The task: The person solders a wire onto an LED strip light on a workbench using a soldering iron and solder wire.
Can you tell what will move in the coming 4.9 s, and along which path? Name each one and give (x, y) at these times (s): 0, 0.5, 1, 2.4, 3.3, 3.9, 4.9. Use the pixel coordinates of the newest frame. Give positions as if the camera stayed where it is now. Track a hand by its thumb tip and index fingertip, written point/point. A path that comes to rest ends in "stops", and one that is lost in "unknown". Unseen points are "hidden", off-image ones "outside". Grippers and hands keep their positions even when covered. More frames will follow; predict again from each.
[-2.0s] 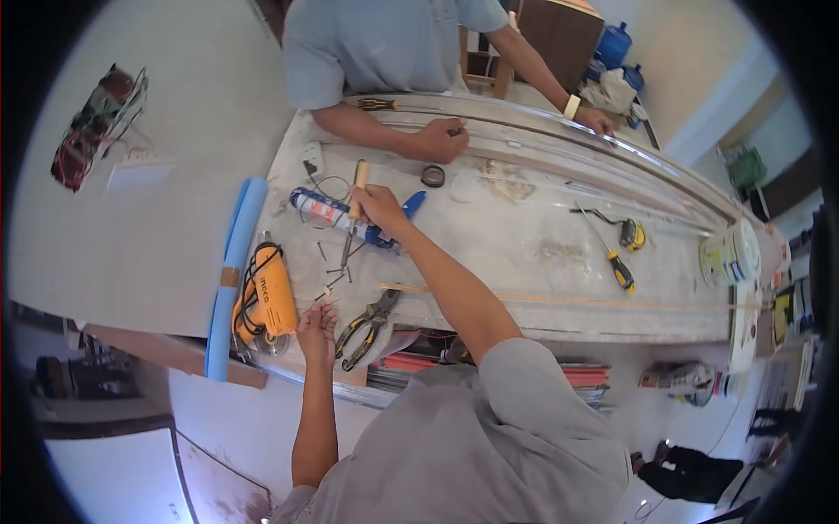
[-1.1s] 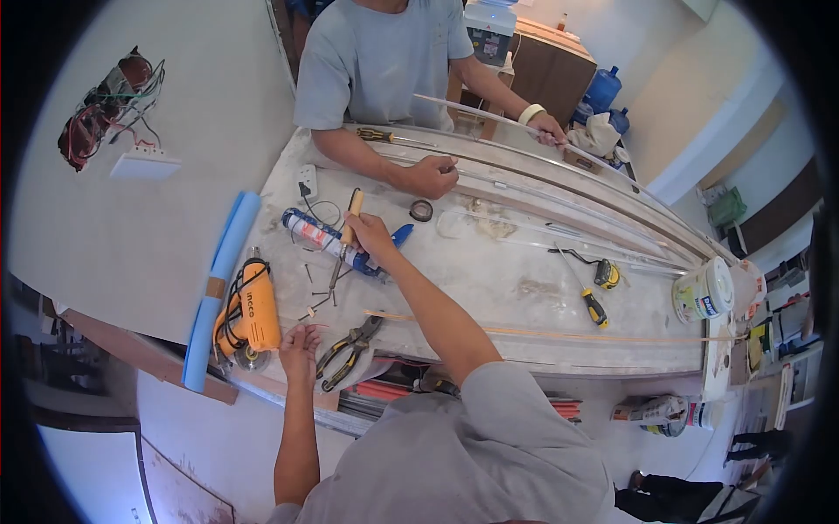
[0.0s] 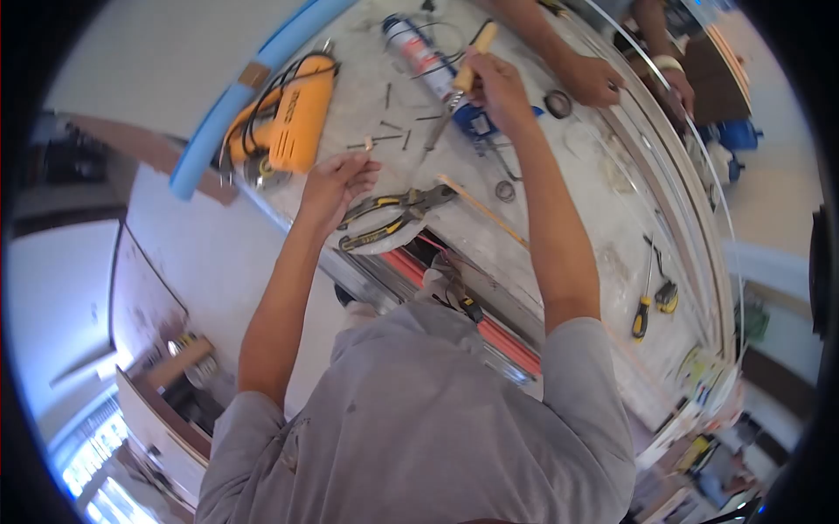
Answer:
short red wire: (371, 160) (409, 170) stops
left hand: (361, 158)/(370, 160) (395, 159)/(401, 157) (400, 157)/(405, 157) stops
right hand: (473, 52)/(463, 69) (443, 57)/(442, 71) (429, 64)/(433, 76) unknown

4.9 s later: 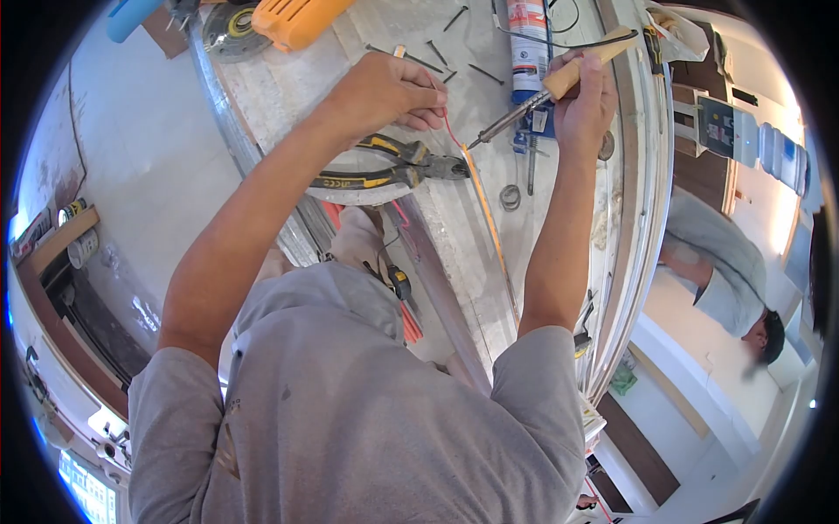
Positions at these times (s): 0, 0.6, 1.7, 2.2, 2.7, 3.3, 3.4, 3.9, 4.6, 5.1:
soldering iron with wooden handle: (548, 92) (520, 73) stops
right hand: (596, 56)/(566, 53) (556, 22)/(536, 34) (549, 23)/(534, 36) (552, 22)/(533, 33) stops

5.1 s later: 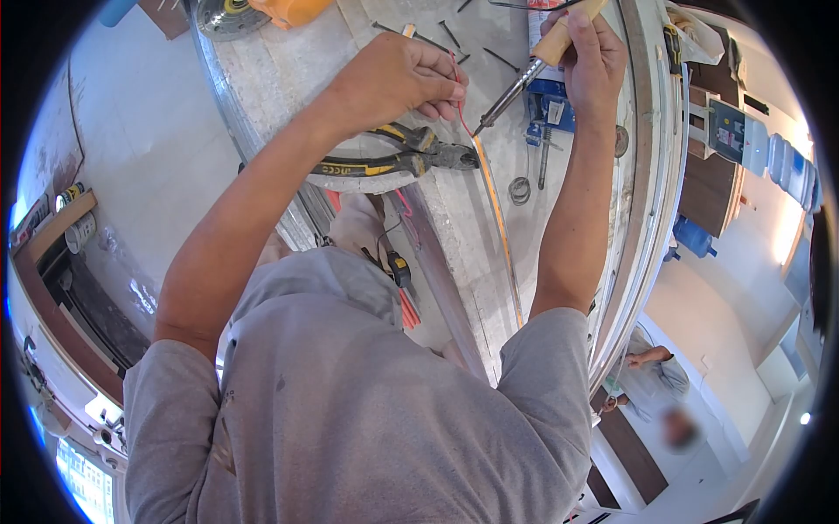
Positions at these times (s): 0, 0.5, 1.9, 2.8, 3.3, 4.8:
soldering iron with wooden handle: (539, 62) (539, 63) (540, 64) (540, 65) (540, 64) (526, 29)
right hand: (583, 13)/(558, 21) (586, 15)/(558, 19) (590, 18)/(559, 20) (590, 19)/(561, 20) (590, 19)/(562, 20) outside

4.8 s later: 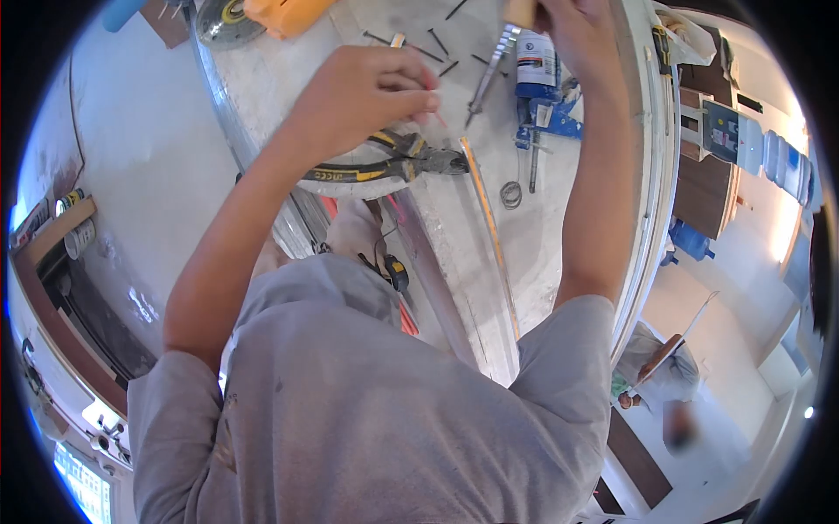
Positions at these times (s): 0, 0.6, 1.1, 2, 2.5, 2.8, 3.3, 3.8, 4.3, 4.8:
soldering iron with wooden handle: (510, 33) (448, 38) (442, 40) (436, 43) (453, 13) (495, 14) outside (585, 1) (549, 8) (542, 10)
short red wire: (435, 110) (410, 123) (418, 143) (431, 155) (412, 124) (319, 100) outside hidden outside outside
left hand: (434, 101)/(425, 95) (421, 135)/(431, 126) (427, 146)/(436, 134) (437, 150)/(456, 135) (419, 131)/(424, 119) (328, 105)/(328, 91) outside unknown
right hand: outside outside/(421, 2) outside/(425, 10) outside/(422, 11) outside outside outside outside outside outside

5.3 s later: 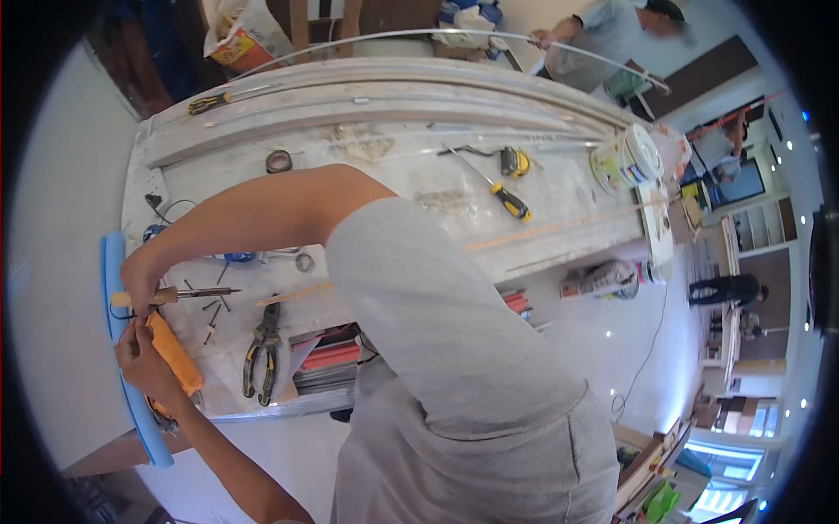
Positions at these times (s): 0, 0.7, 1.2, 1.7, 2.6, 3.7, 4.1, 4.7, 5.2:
soldering iron with wooden handle: (168, 296) (184, 286) (196, 278) (198, 281) (201, 290) (201, 293) (202, 296) (197, 303) (201, 307)
short red wire: hidden hidden (220, 348) (239, 334) (253, 330) (255, 331) (256, 333) (259, 336) hidden
left hand: (138, 321)/(139, 320) (183, 362)/(188, 357) (229, 346)/(231, 342) (244, 332)/(240, 326) (255, 332)/(244, 326) (255, 331)/(245, 327) stops
right hand: (149, 321)/(154, 299) (140, 290)/(157, 279) (155, 272)/(171, 268) (158, 286)/(144, 271) (161, 294)/(145, 277) (162, 296)/(146, 284) (161, 300)/(144, 287) (158, 312)/(160, 311) (163, 317)/(162, 315)

